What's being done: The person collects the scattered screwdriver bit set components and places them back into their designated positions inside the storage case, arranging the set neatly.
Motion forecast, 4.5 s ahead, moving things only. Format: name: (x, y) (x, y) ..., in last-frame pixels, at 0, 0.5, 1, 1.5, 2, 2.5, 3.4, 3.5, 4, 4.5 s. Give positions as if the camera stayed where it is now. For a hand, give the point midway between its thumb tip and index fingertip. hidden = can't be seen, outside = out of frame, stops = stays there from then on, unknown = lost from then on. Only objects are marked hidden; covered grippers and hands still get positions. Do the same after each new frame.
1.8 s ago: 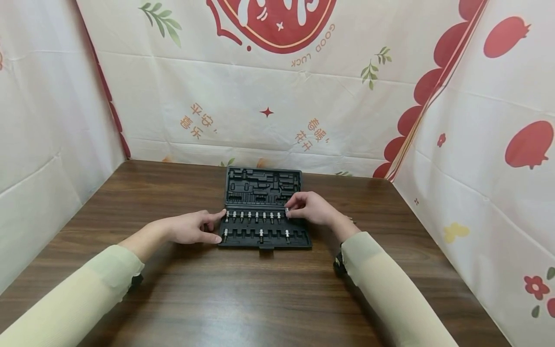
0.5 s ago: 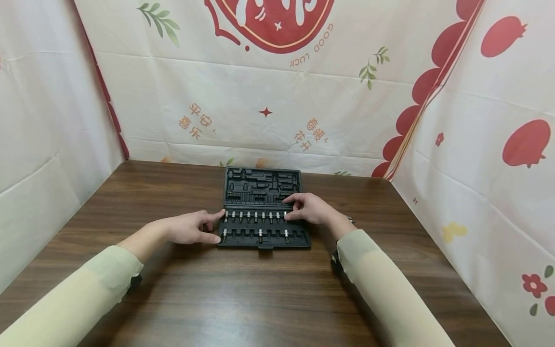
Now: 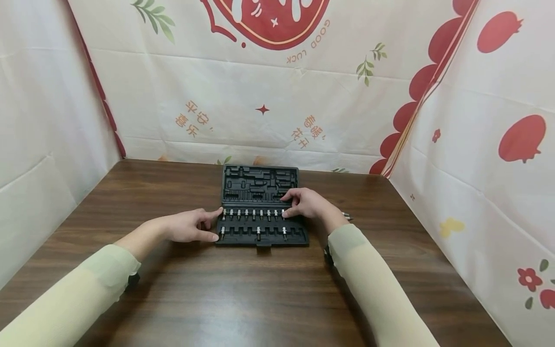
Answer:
right hand: (290, 208) (291, 208) (290, 207) (290, 207) (290, 206) (308, 196) (351, 211) (351, 211) (355, 214) (356, 204)

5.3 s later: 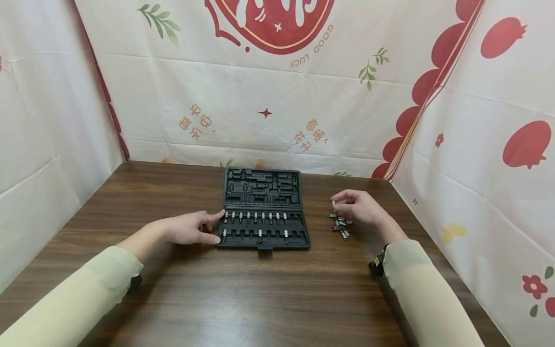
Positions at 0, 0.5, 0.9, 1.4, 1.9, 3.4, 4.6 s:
silver screwdriver bit socket: (334, 204) (310, 206) (296, 210) (293, 214) stops
right hand: (341, 203) (319, 205) (305, 210) (301, 214) (301, 215) (298, 210) (355, 219)

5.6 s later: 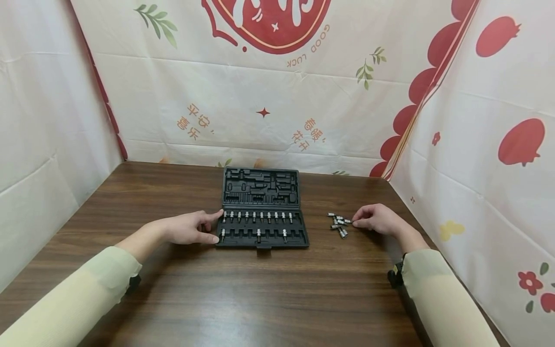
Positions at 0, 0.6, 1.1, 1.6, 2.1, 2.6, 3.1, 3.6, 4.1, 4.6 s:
silver screwdriver bit socket: (349, 222) (356, 225) (353, 220) (344, 208) (327, 208) (309, 208) (300, 210) (298, 214) stops
right hand: (362, 223) (367, 227) (362, 221) (352, 208) (336, 207) (318, 207) (308, 210) (306, 213) stops

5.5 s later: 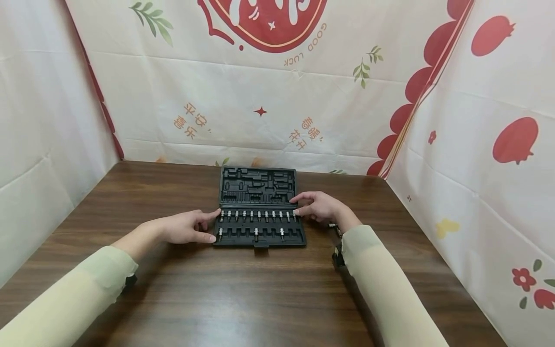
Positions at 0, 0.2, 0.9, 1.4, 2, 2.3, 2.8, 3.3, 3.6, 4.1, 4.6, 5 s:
silver screwdriver bit socket: (337, 216) (337, 216) (337, 216) (337, 216) (337, 216) (337, 216) (336, 216) (338, 215) (344, 215) (343, 205) (325, 202) (301, 203)
right hand: (301, 208) (301, 208) (301, 209) (306, 205) (334, 206) (343, 211) (346, 216) (349, 217) (353, 217) (351, 207) (330, 201) (309, 201)

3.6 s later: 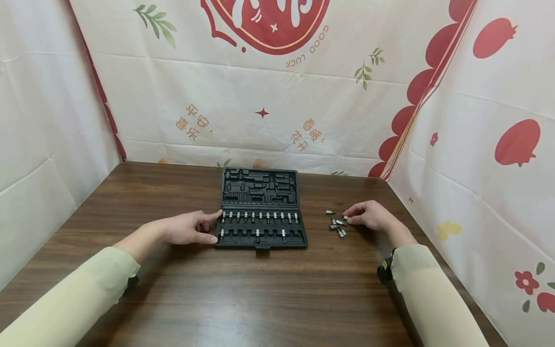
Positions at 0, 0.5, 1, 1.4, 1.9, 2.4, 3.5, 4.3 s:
silver screwdriver bit socket: (345, 217) (345, 207) (326, 203) (302, 204) (276, 208) (254, 212) (234, 228) (231, 232)
right hand: (355, 219) (353, 208) (332, 202) (310, 203) (285, 207) (263, 212) (241, 229) (239, 228)

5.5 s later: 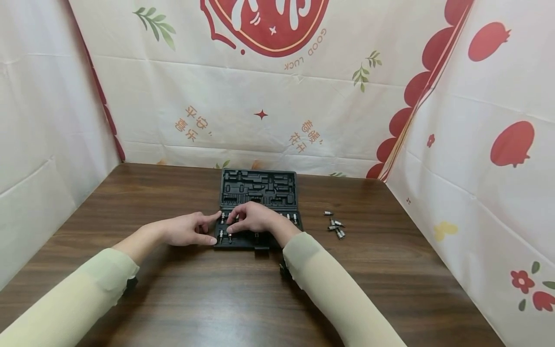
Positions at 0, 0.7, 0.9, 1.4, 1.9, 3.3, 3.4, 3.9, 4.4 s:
right hand: (236, 228) (236, 228) (236, 227) (237, 227) (239, 230) (305, 206) (314, 204) (333, 208) (335, 212)

